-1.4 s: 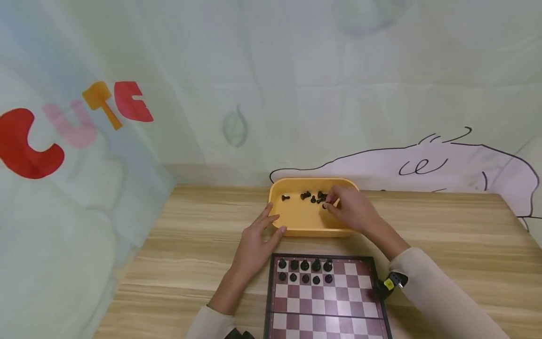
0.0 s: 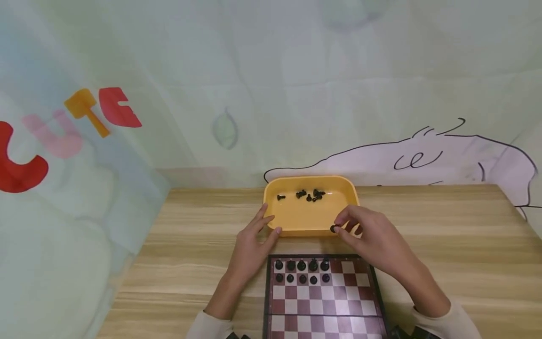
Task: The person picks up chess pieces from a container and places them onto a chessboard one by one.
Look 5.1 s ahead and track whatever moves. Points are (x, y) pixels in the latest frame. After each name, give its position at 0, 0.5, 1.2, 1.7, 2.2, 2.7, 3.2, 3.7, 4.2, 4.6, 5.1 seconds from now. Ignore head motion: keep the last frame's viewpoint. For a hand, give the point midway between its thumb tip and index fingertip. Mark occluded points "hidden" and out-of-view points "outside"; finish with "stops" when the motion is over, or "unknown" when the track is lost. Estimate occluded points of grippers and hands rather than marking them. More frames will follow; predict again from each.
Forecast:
black chess pawn: (333, 229) (333, 239) (336, 257) (337, 270) (336, 275) (336, 277) stops
right hand: (324, 229) (323, 237) (325, 257) (327, 269) (327, 274) (327, 277) (327, 279) (326, 277) (324, 269) (325, 262) (323, 245)

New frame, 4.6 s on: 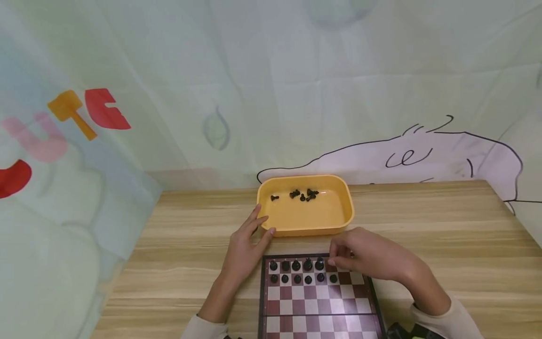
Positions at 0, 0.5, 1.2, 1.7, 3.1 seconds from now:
right hand: (320, 262) (317, 244) (316, 206) (313, 192) (311, 197)

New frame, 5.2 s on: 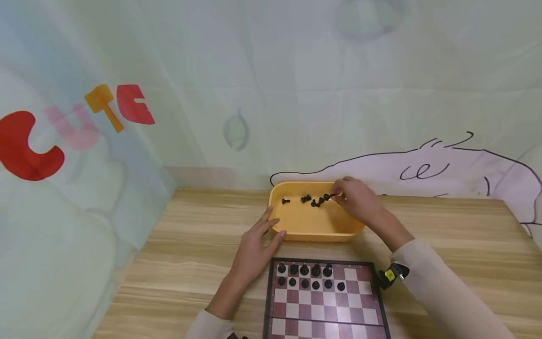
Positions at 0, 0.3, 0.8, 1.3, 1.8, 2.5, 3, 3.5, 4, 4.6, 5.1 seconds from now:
larger black chess piece: (328, 197) (329, 197) (332, 200) (336, 209) (338, 223) (338, 252) (340, 257) (340, 264) (339, 270) stops
right hand: (322, 196) (321, 197) (324, 200) (326, 209) (327, 224) (327, 251) (329, 256) (329, 260) (328, 266) stops

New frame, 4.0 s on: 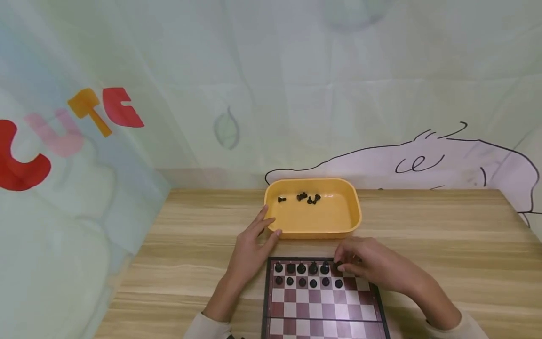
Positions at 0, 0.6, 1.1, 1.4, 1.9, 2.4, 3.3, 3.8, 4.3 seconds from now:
right hand: (325, 265) (325, 267) (324, 268) (324, 268) (332, 260) (331, 246) (324, 227) (320, 215) (313, 203)

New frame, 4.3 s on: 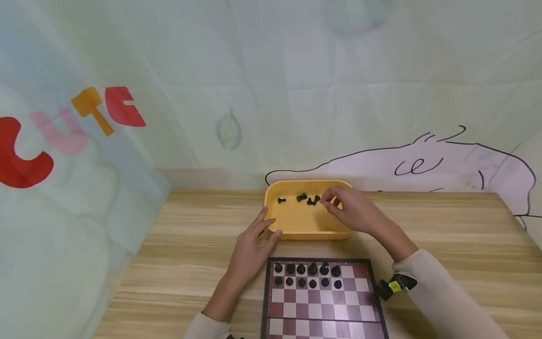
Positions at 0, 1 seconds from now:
right hand: (313, 204) (301, 197)

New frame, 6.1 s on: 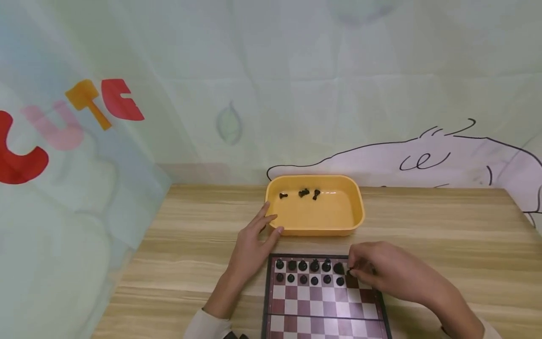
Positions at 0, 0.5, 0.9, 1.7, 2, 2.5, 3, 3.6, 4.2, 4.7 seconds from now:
right hand: (339, 271) (340, 277) (341, 280) (341, 280) (341, 280) (342, 280) (341, 282) (339, 278) (339, 260) (328, 222)

